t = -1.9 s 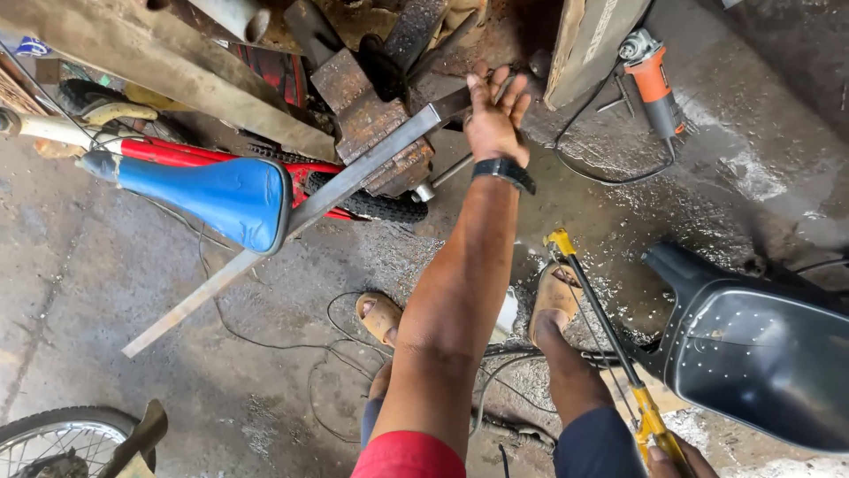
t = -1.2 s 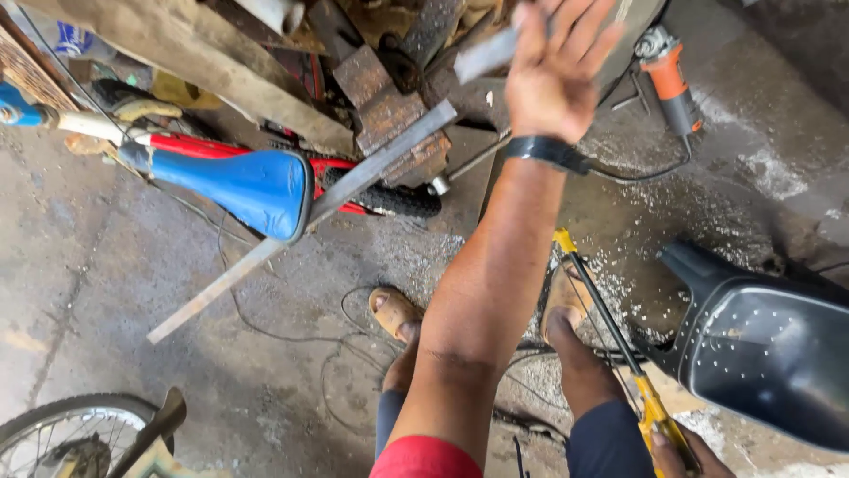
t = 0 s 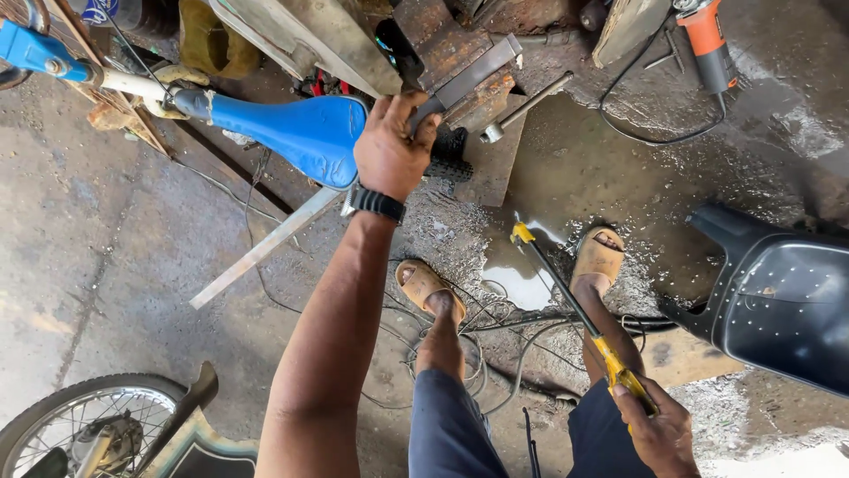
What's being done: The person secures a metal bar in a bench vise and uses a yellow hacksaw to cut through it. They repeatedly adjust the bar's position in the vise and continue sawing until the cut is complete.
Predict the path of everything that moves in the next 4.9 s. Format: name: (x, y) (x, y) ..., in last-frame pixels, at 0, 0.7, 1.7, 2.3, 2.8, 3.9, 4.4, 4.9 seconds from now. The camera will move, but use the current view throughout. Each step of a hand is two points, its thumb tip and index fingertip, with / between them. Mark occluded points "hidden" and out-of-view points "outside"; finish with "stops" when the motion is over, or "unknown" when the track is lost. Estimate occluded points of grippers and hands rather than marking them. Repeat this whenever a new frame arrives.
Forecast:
yellow hacksaw: (584, 319) (596, 309) (509, 185) (475, 168) stops
long metal bar: (325, 199) (325, 199) (325, 199) (325, 199) (325, 199) (370, 191) (379, 189) (395, 170)
short metal piece: (470, 77) (473, 71) (476, 71) (476, 71) (476, 71) (476, 71) (476, 71) (496, 59)
metal vise handle: (531, 104) (531, 104) (531, 104) (531, 104) (525, 104) (492, 148) (546, 123) (490, 139)
left hand: (433, 115)/(422, 99) (448, 110)/(438, 98) (401, 291)/(403, 288) (391, 268)/(394, 265) (336, 201)/(318, 183) (340, 202)/(331, 203) (348, 200)/(335, 210) (351, 196)/(335, 212)
right hand: (621, 388)/(616, 379) (637, 380)/(637, 369) (538, 215)/(523, 217) (500, 200)/(496, 206) (558, 82)/(551, 74) (470, 146)/(464, 154) (552, 72)/(540, 82) (528, 58)/(539, 59)

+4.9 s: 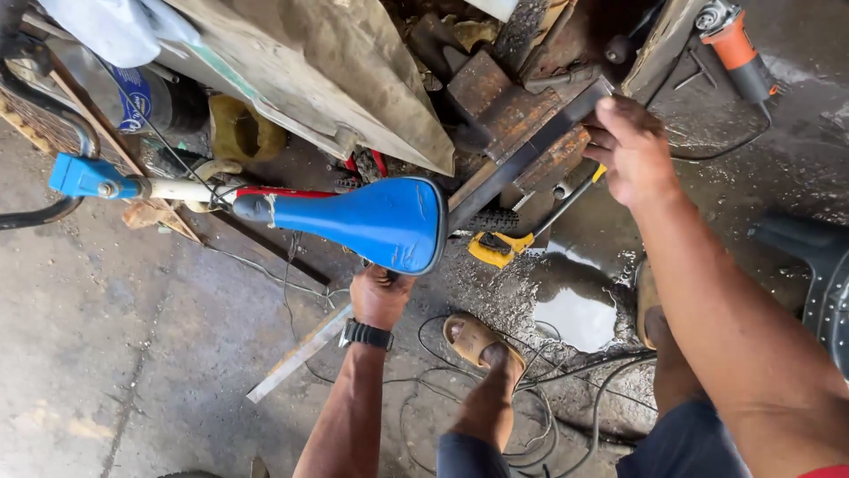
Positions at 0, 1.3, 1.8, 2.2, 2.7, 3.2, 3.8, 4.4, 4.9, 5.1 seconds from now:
long metal bar: (444, 228) (434, 269) (468, 216) (492, 200) (464, 220) (472, 211) (471, 211) (466, 214) (469, 210) (471, 207)
short metal piece: (573, 112) (566, 105) (604, 66) (641, 63) (615, 63) stops
metal vise handle: (564, 189) (564, 189) (564, 189) (564, 189) (564, 189) (564, 189) (564, 189) (564, 189) (562, 193) (534, 220)
left hand: (412, 266)/(397, 285) (432, 295)/(411, 281) (437, 273)/(422, 267) (439, 275)/(417, 274) (436, 279)/(405, 273) (438, 272)/(406, 273) (438, 273)/(406, 274) (431, 275)/(398, 272) stops
right hand: (599, 103)/(606, 102) (564, 86)/(575, 77) (603, 42)/(614, 42) (651, 25)/(668, 26) (624, 31)/(630, 38) (633, 30)/(655, 20) (633, 32)/(653, 19) (634, 35)/(647, 29) (567, 196)/(560, 186) (556, 207)/(555, 206)

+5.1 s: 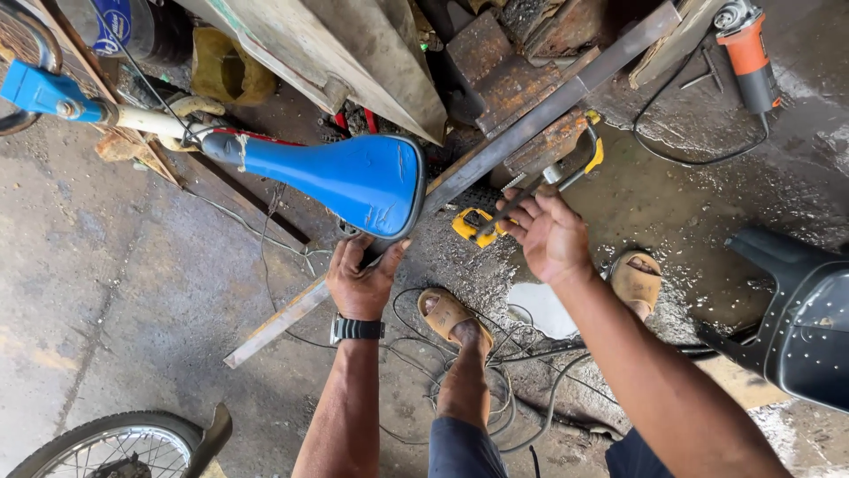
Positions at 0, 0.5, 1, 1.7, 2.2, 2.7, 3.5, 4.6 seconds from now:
long metal bar: (454, 182) (454, 180) (449, 181) (445, 185) (451, 180) (449, 183) (448, 182) (475, 177)
metal vise handle: (515, 203) (600, 136) (515, 200) (579, 145) (537, 186) (553, 174) (591, 142) (571, 145)
left hand: (405, 243)/(375, 238) (404, 240)/(373, 237) (400, 237)/(369, 233) (405, 242)/(372, 239) (399, 235)/(374, 238) (396, 232)/(373, 238) (392, 235)/(374, 236) (384, 247)/(374, 239)
right hand: (540, 193)/(539, 192) (621, 134)/(637, 119) (565, 172)/(530, 181) (607, 111)/(594, 124) (502, 221)/(509, 212) (532, 191)/(535, 189) (613, 115)/(605, 109) (609, 82)/(593, 77)

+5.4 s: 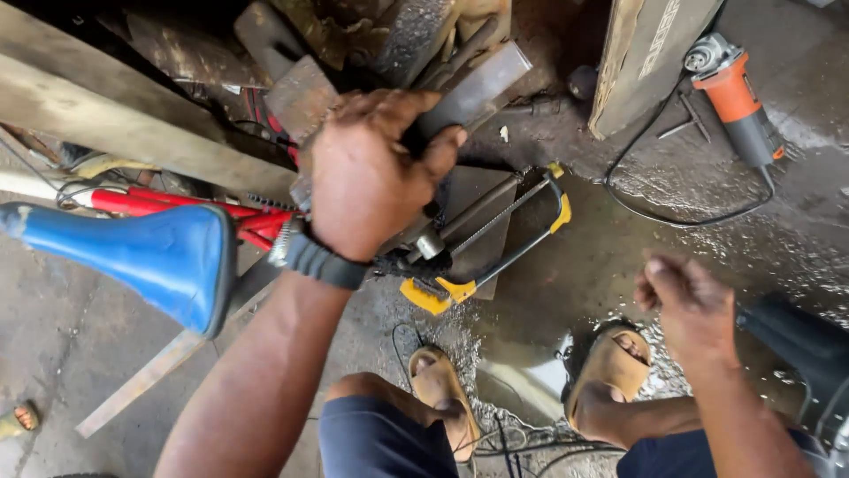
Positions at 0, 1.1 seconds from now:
left hand: (455, 130)/(434, 98) (461, 133)/(449, 122)
right hand: (653, 267)/(647, 258) (586, 174)/(588, 133)

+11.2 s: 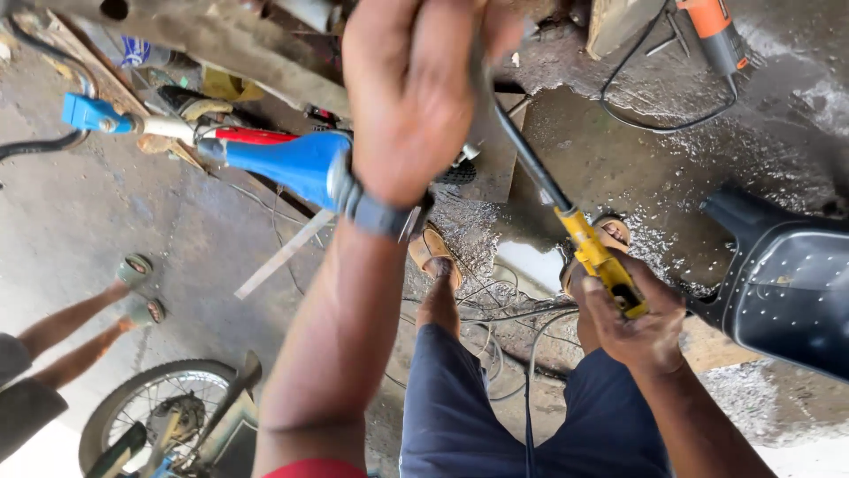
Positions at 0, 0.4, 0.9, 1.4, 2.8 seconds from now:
yellow hacksaw: (557, 206) (553, 175) (551, 178) (551, 176) (490, 84)
right hand: (586, 283)/(598, 258) (597, 278)/(606, 268) (596, 280)/(609, 279) (600, 281)/(610, 280) (515, 150)/(525, 157)

